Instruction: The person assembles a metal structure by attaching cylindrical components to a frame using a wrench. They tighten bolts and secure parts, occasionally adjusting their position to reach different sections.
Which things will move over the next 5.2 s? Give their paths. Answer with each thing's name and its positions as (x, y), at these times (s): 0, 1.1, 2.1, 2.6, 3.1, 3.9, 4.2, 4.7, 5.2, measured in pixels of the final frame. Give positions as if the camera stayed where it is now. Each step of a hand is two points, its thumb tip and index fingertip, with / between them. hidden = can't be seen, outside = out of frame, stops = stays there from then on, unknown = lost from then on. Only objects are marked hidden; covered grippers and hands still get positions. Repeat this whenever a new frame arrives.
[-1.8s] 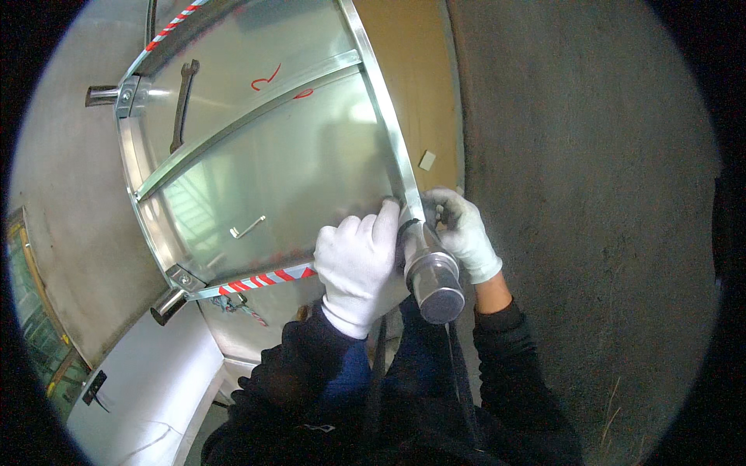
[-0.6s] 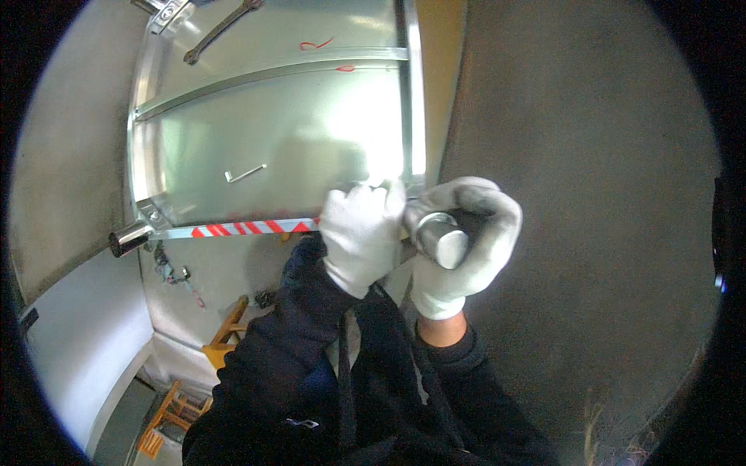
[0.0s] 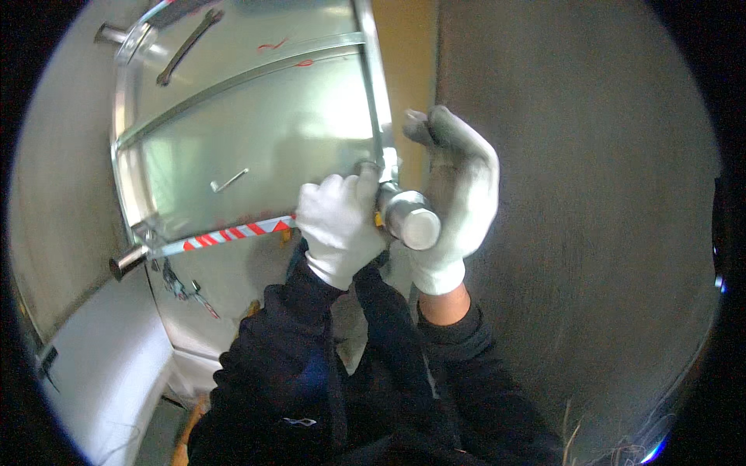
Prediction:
small metal nut: hidden hidden (314, 182) (322, 174) (341, 178) (369, 183) stops
left hand: (393, 202)/(375, 177) (363, 217)/(362, 167) (309, 184)/(331, 154) (319, 179)/(339, 162) (347, 170)/(356, 161) (358, 183)/(369, 174) (361, 179)/(368, 172) (367, 183)/(376, 171) (361, 185)/(372, 169)
right hand: (459, 157)/(438, 117) (389, 212)/(387, 204) (406, 220)/(412, 206) stops

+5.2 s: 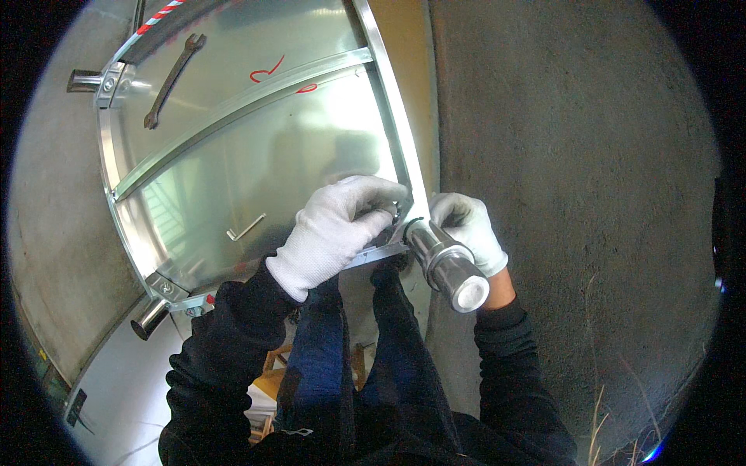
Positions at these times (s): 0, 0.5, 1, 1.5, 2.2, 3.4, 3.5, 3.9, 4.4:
left hand: (387, 218)/(396, 199) (383, 232)/(388, 219) (388, 216)/(396, 207) (390, 215)/(394, 208) (386, 218)/(393, 199) (391, 215)/(382, 213) (388, 219)/(385, 212) (378, 217)/(374, 209) (381, 205)/(377, 203)

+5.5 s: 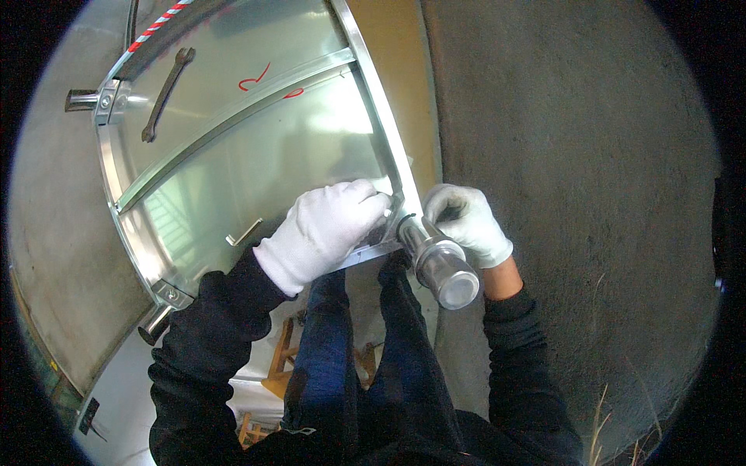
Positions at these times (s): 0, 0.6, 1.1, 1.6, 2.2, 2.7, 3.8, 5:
L-shaped hex key: (247, 233) hidden hidden (248, 216) (400, 336) hidden (426, 240) (411, 232)
left hand: (372, 222)/(383, 205) (378, 220)/(379, 207) (371, 216)/(384, 204) (247, 226)/(240, 211) (368, 328)/(366, 307) (387, 304)/(379, 282) (393, 238)/(379, 201) (397, 241)/(380, 198)
right hand: (427, 237)/(432, 225) (439, 234)/(444, 218) (436, 232)/(440, 218) (453, 239)/(459, 208) (396, 359)/(395, 328) (431, 303)/(426, 286) (419, 244)/(402, 244) (401, 237)/(392, 234)

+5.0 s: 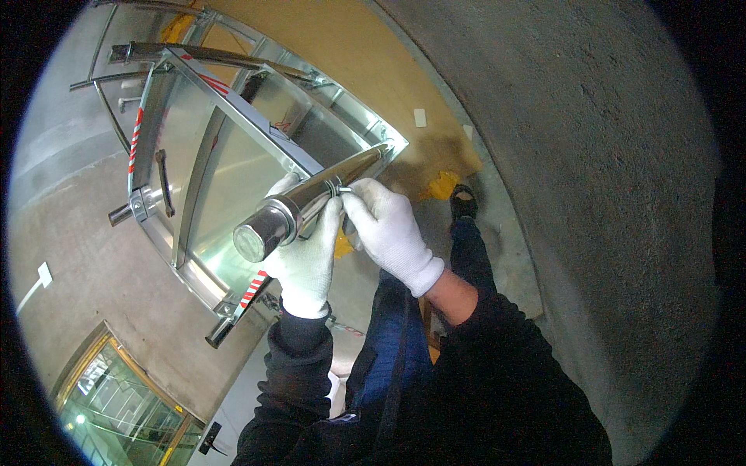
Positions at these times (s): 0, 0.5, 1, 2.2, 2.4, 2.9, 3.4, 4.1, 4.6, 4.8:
L-shaped hex key: (345, 190) (343, 171) (340, 152) (393, 161) (380, 165) (358, 165) (341, 169) (339, 208) (345, 231) (345, 219)
right hand: (345, 199)/(342, 199) (357, 194)/(354, 183) (349, 197)/(344, 187) (392, 178)/(383, 162) (368, 180)/(360, 172) (352, 184)/(347, 177) (343, 189)/(338, 178) (350, 210)/(343, 199) (339, 199)/(341, 189) (343, 206)/(336, 189)

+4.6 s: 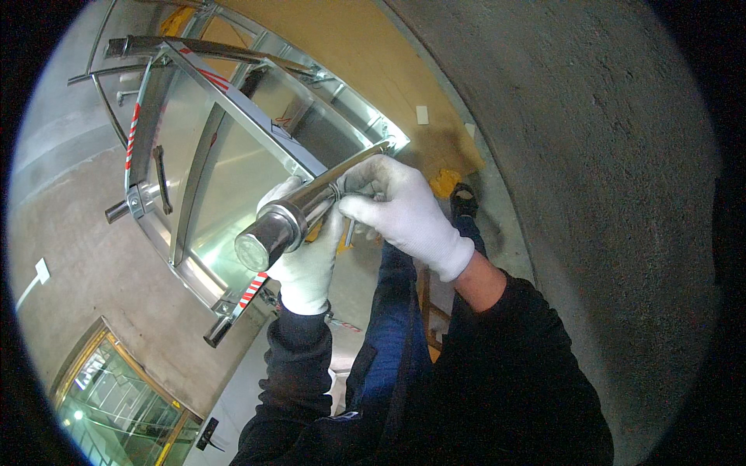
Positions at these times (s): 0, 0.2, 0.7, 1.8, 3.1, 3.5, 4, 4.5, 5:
L-shaped hex key: (350, 233) (350, 221) (349, 193) (348, 193) (329, 208) (334, 187) (350, 209) (400, 242) (396, 239)
right hand: (344, 200)/(346, 190) (348, 207)/(341, 190) (348, 204)/(344, 184) (356, 182)/(350, 185) (334, 242)/(332, 221) (342, 229)/(337, 198) (352, 221)/(352, 187) (395, 213)/(380, 199) (387, 223)/(373, 225)

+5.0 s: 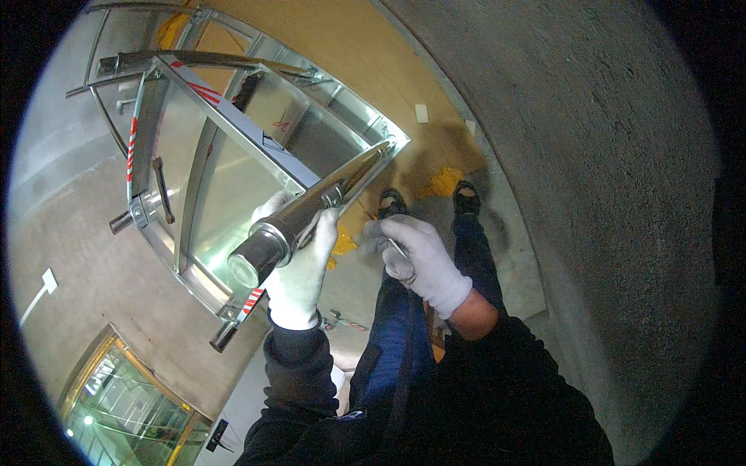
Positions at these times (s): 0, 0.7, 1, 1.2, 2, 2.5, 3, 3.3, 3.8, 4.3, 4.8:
L-shaped hex key: (393, 243) (357, 199) (389, 192) hidden hidden hidden hidden hidden hidden hidden hidden
left hand: (329, 218)/(284, 199) (287, 216)/(299, 200) (297, 209)/(304, 190) (306, 214)/(304, 195) (303, 199)/(292, 182) (333, 222)/(321, 212) (341, 227)/(328, 219) (322, 236)/(323, 217) (309, 197)/(302, 178) (306, 210)/(315, 194) (311, 207)/(318, 193)
right hand: (383, 228)/(370, 230) (350, 209)/(346, 186) (374, 207)/(370, 181) (388, 203)/(384, 180) (375, 195)/(371, 172) (377, 199)/(355, 169) (399, 196)/(374, 171) (393, 197)/(363, 173) (392, 197)/(362, 172) (390, 196)/(355, 172) (382, 202)/(351, 173)

